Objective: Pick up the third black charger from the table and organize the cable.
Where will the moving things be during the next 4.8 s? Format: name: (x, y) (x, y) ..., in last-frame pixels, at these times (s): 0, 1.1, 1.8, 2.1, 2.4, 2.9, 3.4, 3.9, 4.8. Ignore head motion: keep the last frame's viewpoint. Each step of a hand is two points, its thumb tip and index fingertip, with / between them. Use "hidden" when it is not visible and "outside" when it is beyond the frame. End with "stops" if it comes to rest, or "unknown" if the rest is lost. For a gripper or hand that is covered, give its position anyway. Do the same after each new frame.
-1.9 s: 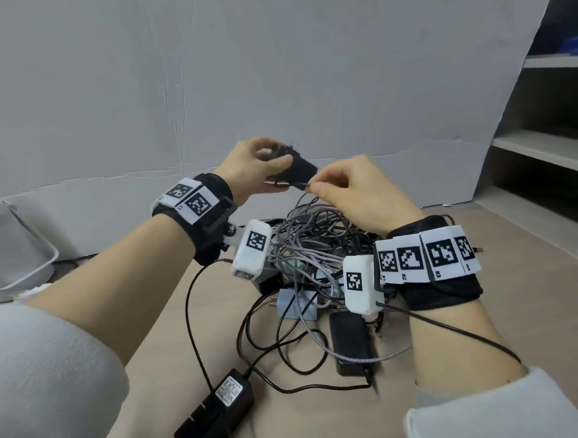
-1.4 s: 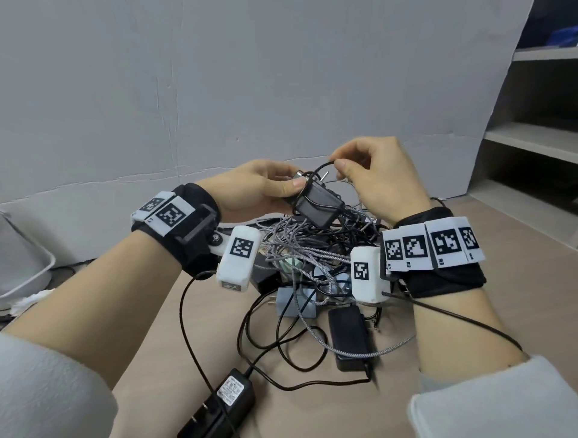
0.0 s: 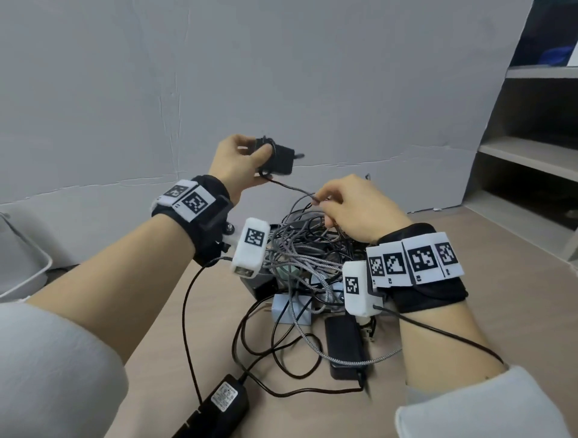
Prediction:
black charger with cable: (275, 158) (306, 121) (283, 170) (309, 197) (316, 199) (324, 150) (302, 184) (307, 193) (271, 227)
left hand: (268, 149)/(259, 149) (284, 124)/(299, 125) (284, 168)/(278, 152) (300, 174)/(305, 174) (301, 172)/(308, 182) (304, 135)/(318, 150) (300, 162)/(302, 165) (295, 167)/(292, 175) (261, 213)/(256, 221)
right hand: (323, 200)/(312, 204) (330, 186)/(326, 198) (332, 196)/(324, 200) (348, 163)/(338, 167) (345, 164)/(335, 167) (320, 197)/(310, 182) (316, 179)/(315, 193) (295, 181)/(315, 183) (274, 204)/(280, 204)

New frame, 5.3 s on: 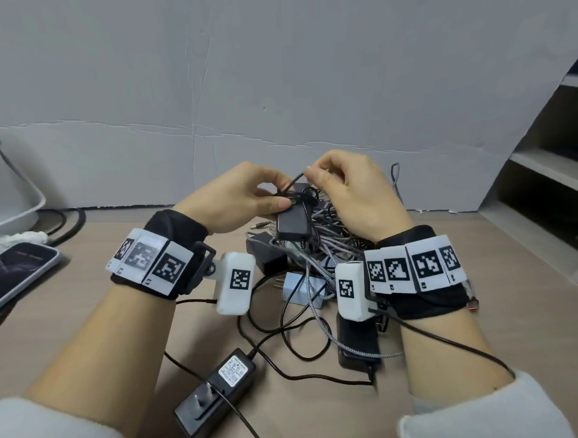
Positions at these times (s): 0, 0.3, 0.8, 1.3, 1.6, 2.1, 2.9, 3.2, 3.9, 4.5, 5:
black charger with cable: (294, 218) (293, 219) (302, 219) (289, 191) (285, 188) (288, 200) (307, 208) (292, 200) (319, 202) (362, 173) (523, 219)
left hand: (287, 203)/(288, 201) (291, 203)/(297, 200) (301, 197)/(300, 197) (291, 178)/(284, 181) (291, 173)/(280, 176) (297, 198)/(285, 191) (291, 190)/(294, 196) (274, 193)/(279, 193) (302, 204)/(318, 176) (347, 136)/(333, 161) (522, 217)/(515, 222)
right hand: (306, 167)/(312, 180) (302, 165)/(303, 168) (307, 180)/(314, 186) (315, 197)/(315, 197) (288, 206)/(306, 208) (304, 204)/(310, 222) (318, 173)/(313, 176) (321, 172)/(316, 175) (318, 163)/(322, 174) (347, 153)/(360, 136) (498, 256)/(500, 184)

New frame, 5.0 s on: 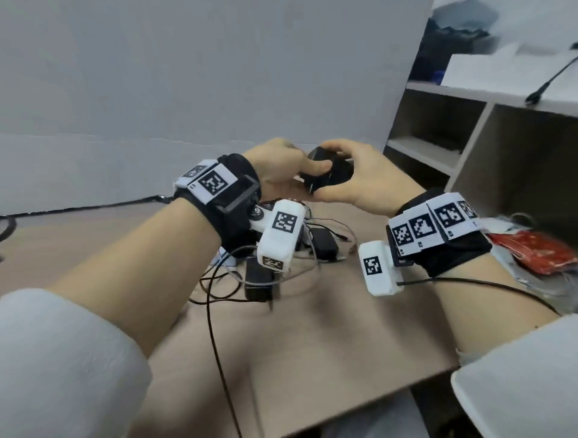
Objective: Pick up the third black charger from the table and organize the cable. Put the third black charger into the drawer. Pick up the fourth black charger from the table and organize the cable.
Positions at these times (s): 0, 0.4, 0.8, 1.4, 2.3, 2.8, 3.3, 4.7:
black charger with cable: (328, 171) (513, 256) outside outside outside hidden hidden hidden
tangled bunch of cables and chargers: (257, 239) (257, 239) (257, 239) (257, 239) (257, 239) (257, 239) (257, 239) (252, 218)
left hand: (326, 169)/(327, 174) (508, 255)/(491, 258) outside (571, 341)/(567, 365) (567, 356)/(573, 369) outside (545, 230)/(546, 239) (239, 198)/(258, 177)
right hand: (314, 194)/(317, 152) (498, 284)/(500, 229) outside outside (572, 324)/(574, 321) outside outside (267, 216)/(265, 183)

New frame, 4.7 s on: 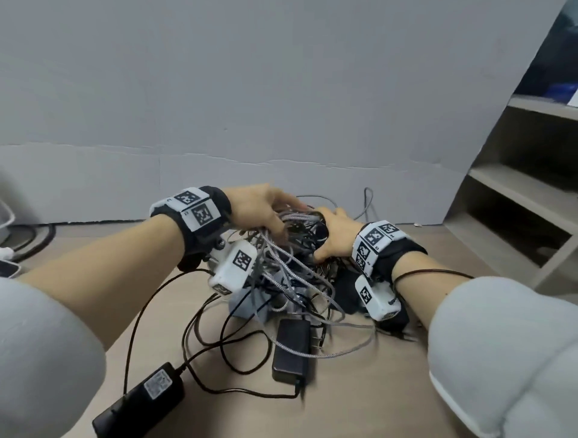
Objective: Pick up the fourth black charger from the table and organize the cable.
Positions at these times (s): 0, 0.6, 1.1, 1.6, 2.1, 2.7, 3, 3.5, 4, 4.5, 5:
black charger with cable: hidden (376, 245) (393, 262) (394, 282) (368, 298) (393, 287) (395, 280) (368, 251) (402, 278) (388, 298) (397, 263)
tangled bunch of cables and chargers: (294, 257) (327, 163) (361, 193) (387, 186) (359, 194) (326, 222) (314, 243) (311, 286) (302, 277) (289, 289) (296, 290)
left hand: (281, 241)/(307, 214) (287, 81)/(298, 37) (310, 102)/(301, 91) (421, 154)/(406, 126) (331, 153)/(349, 134) (291, 145)/(291, 154) (297, 171)/(280, 183) (372, 144)/(342, 105) (285, 90)/(291, 115) (287, 222)/(282, 225) (352, 140)/(329, 146)
right hand: (311, 260)/(313, 216) (369, 128)/(371, 120) (399, 123)/(407, 122) (379, 74)/(379, 81) (389, 128)/(391, 80) (401, 162)/(391, 138) (412, 140)/(400, 132) (389, 83)/(380, 60) (365, 140)/(369, 111) (352, 160)/(364, 168) (387, 59)/(387, 80)

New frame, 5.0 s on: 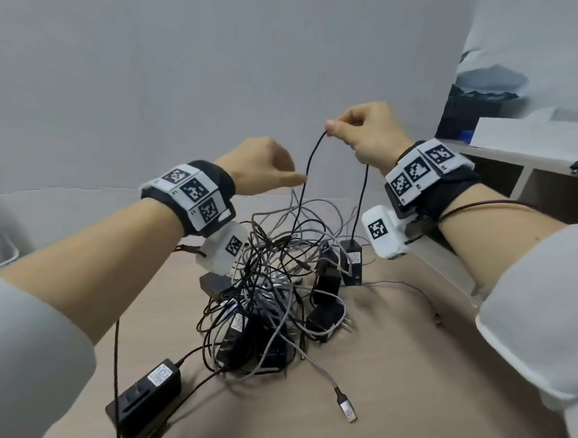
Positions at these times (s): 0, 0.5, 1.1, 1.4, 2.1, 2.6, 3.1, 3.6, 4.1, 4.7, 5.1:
black charger with cable: (350, 263) (343, 284) (341, 289) (342, 287) (352, 278) (359, 299) (361, 307) (355, 286) (362, 236) (318, 259) (259, 267)
tangled bunch of cables and chargers: (274, 289) (273, 287) (265, 285) (265, 285) (270, 286) (270, 304) stops
left hand: (307, 174)/(293, 179) (283, 227)/(271, 232) (292, 101)/(293, 122) (303, 176)/(302, 176) (279, 211)/(274, 221) (305, 107)/(311, 126) (316, 128)/(327, 126) (379, 280)/(371, 256) (356, 227)/(348, 228) (333, 244)/(327, 255) (276, 256)/(276, 262)
right hand: (326, 121)/(328, 134) (330, 124)/(333, 140) (279, 167)/(285, 178) (317, 149)/(317, 171) (372, 135)/(365, 137) (308, 154)/(307, 153) (322, 152)/(325, 161) (359, 112)/(357, 119) (411, 166)/(414, 163) (373, 220)/(379, 227) (306, 236)/(294, 223)

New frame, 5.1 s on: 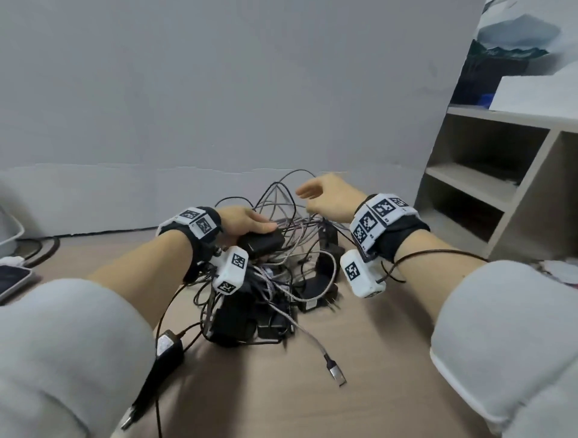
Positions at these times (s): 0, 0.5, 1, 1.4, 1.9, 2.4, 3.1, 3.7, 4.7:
black charger with cable: (262, 242) (243, 188) (238, 194) (273, 197) (286, 215) (294, 211) (225, 157) (297, 209) (235, 168)
left hand: (278, 230)/(279, 236) (253, 179)/(248, 178) (238, 179)/(239, 193) (273, 191)/(272, 176) (287, 209)/(285, 194) (282, 204)/(293, 203) (220, 161)/(228, 163) (283, 204)/(289, 194) (229, 165)/(222, 167)
right hand: (310, 208)/(297, 196) (294, 194)/(300, 207) (325, 202)/(328, 207) (294, 187)/(296, 196) (301, 195)/(301, 193) (309, 198)/(303, 199) (298, 204)/(295, 213) (308, 173)/(307, 177) (283, 223)/(267, 216)

